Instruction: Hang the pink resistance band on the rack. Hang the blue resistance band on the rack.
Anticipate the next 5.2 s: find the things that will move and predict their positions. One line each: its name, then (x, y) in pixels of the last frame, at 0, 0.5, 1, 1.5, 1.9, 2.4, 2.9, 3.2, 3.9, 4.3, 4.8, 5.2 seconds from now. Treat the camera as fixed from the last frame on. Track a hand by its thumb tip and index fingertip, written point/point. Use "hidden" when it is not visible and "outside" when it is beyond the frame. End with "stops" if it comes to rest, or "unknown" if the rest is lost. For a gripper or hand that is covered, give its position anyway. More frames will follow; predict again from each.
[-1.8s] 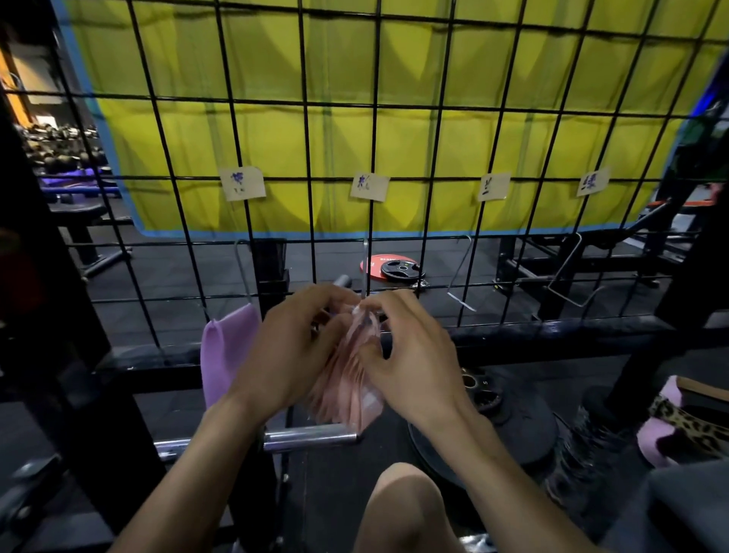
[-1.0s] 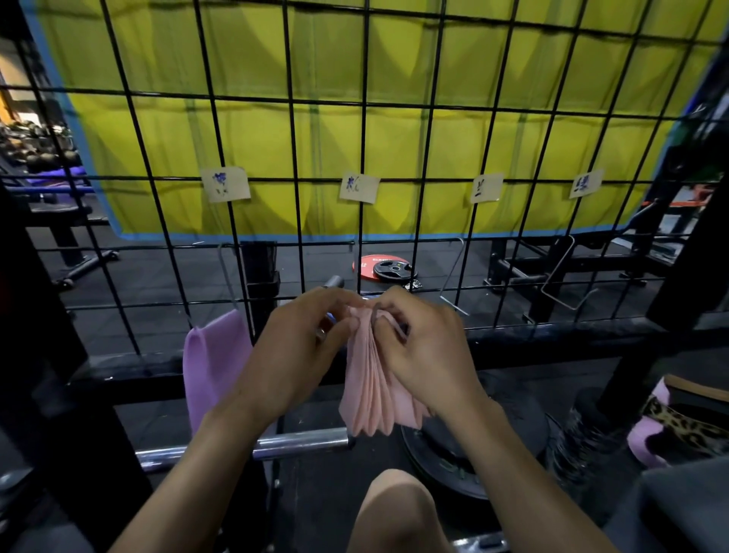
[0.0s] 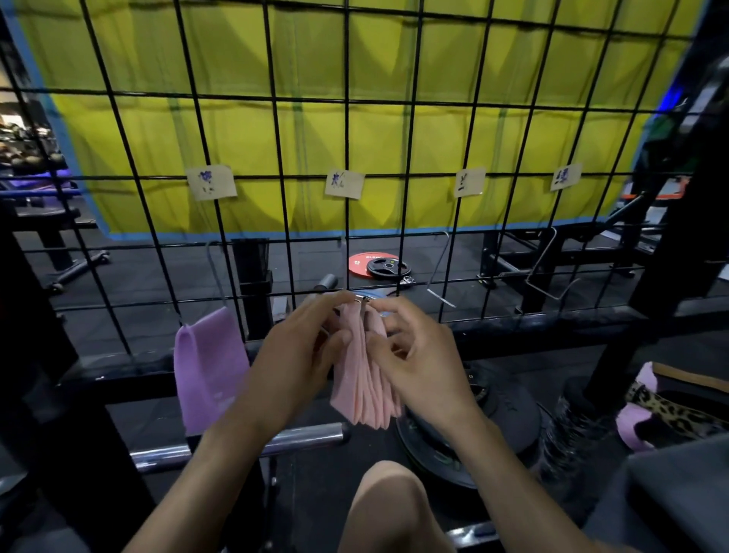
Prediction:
pink resistance bands: (362, 365) (380, 299) stops
blue resistance bands: hidden outside outside outside outside outside (639, 492) (539, 451) (471, 300) (473, 306) (462, 295) (463, 295)
left hand: (345, 334)/(357, 298) (496, 442)/(502, 429) outside outside outside outside (669, 400)/(688, 422) (549, 388)/(520, 427) (462, 242)/(444, 276) (455, 252)/(442, 280) (460, 241)/(439, 276) (452, 251)/(434, 281)
right hand: (370, 334)/(366, 307) (522, 387)/(516, 368) outside outside outside outside (715, 458)/outside (584, 420)/(575, 419) (477, 248)/(485, 256) (476, 253)/(482, 261) (479, 246)/(473, 266) (468, 257)/(475, 274)

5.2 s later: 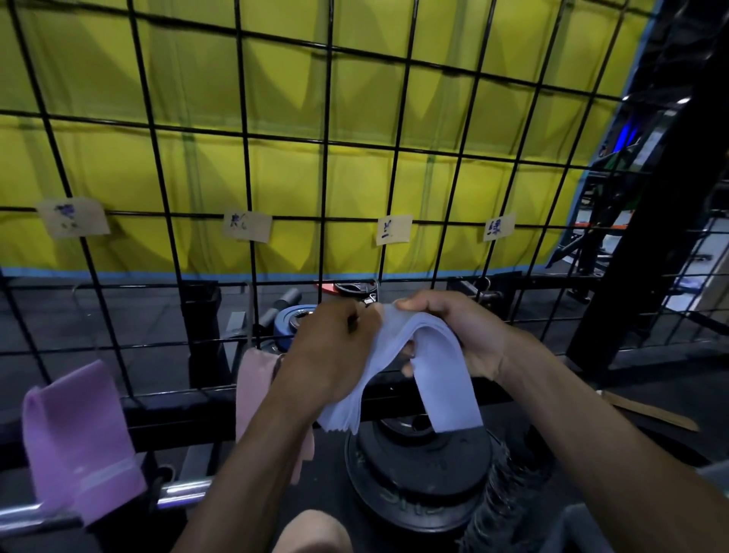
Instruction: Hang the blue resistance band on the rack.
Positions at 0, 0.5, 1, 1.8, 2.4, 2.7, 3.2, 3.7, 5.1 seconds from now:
blue resistance bands: (406, 333) (407, 337) (408, 337) (408, 341) (405, 346) (393, 343) (395, 335) (394, 342) (393, 355)
left hand: (376, 301)/(349, 337) (377, 315)/(347, 348) (374, 318)/(342, 355) (387, 314)/(357, 361) (384, 323)/(364, 350) (384, 325)/(351, 349) (388, 326)/(371, 351) (383, 338)/(365, 346) (384, 334)/(361, 357)
right hand: (392, 309)/(395, 331) (389, 325)/(399, 343) (383, 319)/(404, 335) (385, 326)/(382, 354) (384, 324)/(379, 356) (405, 356)/(380, 328) (406, 331)/(383, 322) (394, 340)/(374, 330) (403, 363)/(383, 344)

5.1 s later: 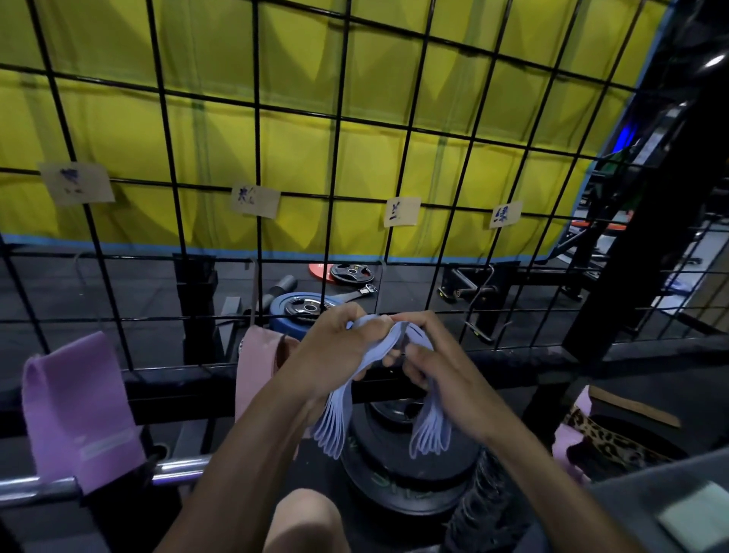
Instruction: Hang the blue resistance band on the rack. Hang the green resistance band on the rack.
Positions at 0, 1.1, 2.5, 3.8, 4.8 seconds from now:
blue resistance bands: (396, 337) (392, 382) (396, 390) (381, 369) hidden
left hand: (387, 317)/(364, 339) (366, 398)/(375, 428) (398, 329)/(413, 313) (390, 406)/(395, 351) outside
right hand: (406, 345)/(386, 327) (407, 389)/(401, 379) (393, 420)/(394, 412) (430, 435)/(410, 436) (688, 543)/outside

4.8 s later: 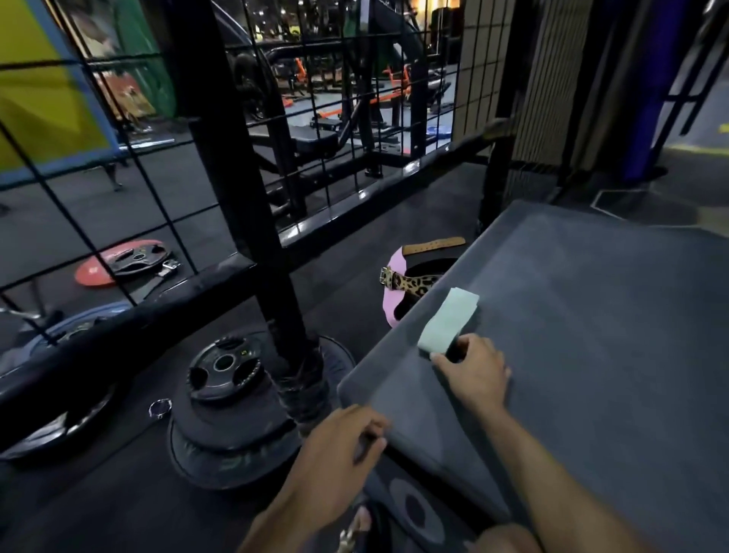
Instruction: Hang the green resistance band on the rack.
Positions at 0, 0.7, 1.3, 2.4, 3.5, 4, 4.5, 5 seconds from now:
green resistance bands: (449, 320) (444, 313) (195, 495) (27, 308) (87, 271) (57, 274) (77, 264) (59, 266)
left hand: (385, 439)/(392, 430) (349, 427)/(356, 413) (24, 395)/(106, 367) outside outside outside/(14, 311) outside/(22, 292) outside
right hand: (431, 355)/(452, 350) (430, 322)/(435, 334) (151, 458)/(178, 450) outside outside outside/(31, 271) (4, 249)/(44, 275) outside/(39, 272)

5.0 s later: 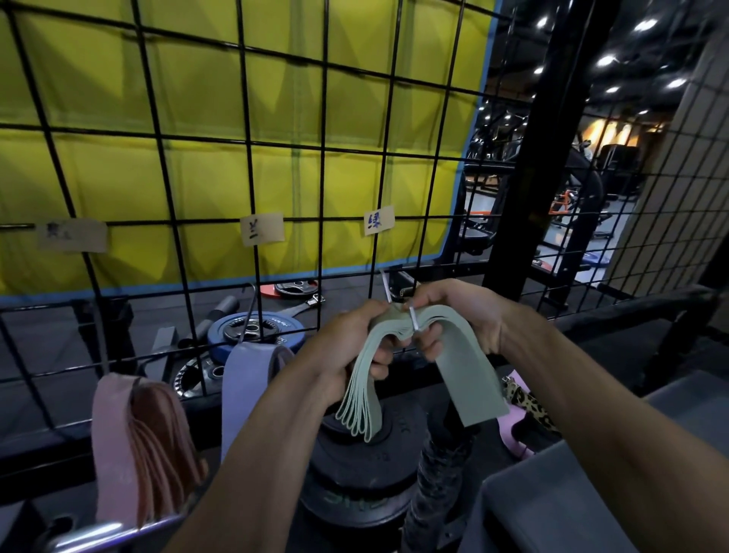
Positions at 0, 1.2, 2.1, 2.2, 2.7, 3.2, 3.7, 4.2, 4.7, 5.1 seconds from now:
green resistance bands: (412, 322) (427, 332) (414, 332) (417, 327) (406, 354) (398, 372) (382, 382) (385, 379) (386, 380) (381, 389)
left hand: (390, 306)/(405, 326) (397, 347)/(394, 318) (408, 329)/(408, 315) (411, 323)/(409, 311) (405, 332)/(395, 319) (399, 360)/(371, 306) (365, 348)/(358, 307) (361, 332)/(361, 347) (360, 328)/(363, 349) (363, 333)/(371, 368)
right hand: (406, 317)/(403, 322) (396, 319)/(401, 336) (427, 331)/(409, 315) (429, 323)/(413, 321) (417, 329)/(400, 324) (416, 373)/(402, 329) (395, 357)/(377, 346) (396, 355)/(384, 347) (395, 355)/(392, 361) (396, 354)/(387, 360)

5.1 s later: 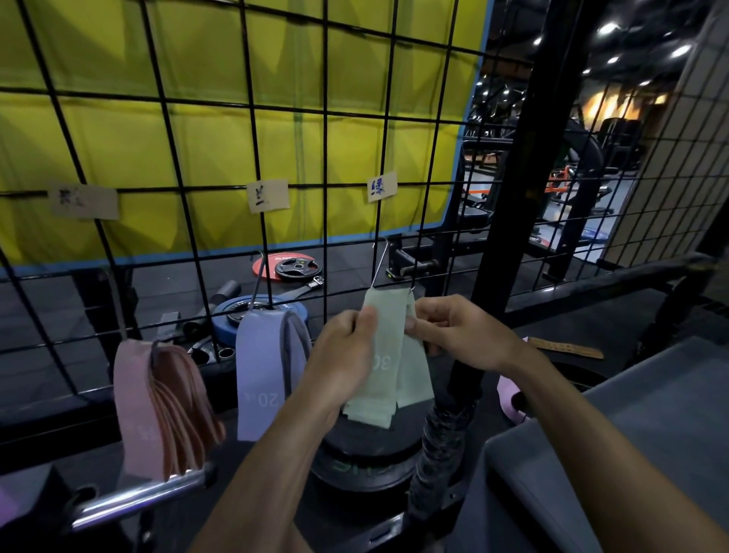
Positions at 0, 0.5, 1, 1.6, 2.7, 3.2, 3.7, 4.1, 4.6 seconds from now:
pink resistance bands: (163, 408) (163, 408) (163, 408) (163, 408) (143, 414) (52, 428) stops
green resistance bands: (388, 351) (393, 348) (384, 349) (361, 346) stops
purple resistance bands: (7, 504) (7, 504) (7, 504) (7, 504) (7, 504) (7, 504) outside outside outside
left hand: (370, 298)/(377, 332) (368, 315)/(385, 338) (366, 339)/(366, 344) (290, 450)/(315, 410) (125, 384)/(119, 355) outside outside outside outside
right hand: (402, 318)/(393, 325) (402, 335)/(402, 332) (391, 336)/(389, 333) (287, 357)/(297, 326) (110, 383)/(156, 357) (86, 408)/(124, 358) outside outside outside

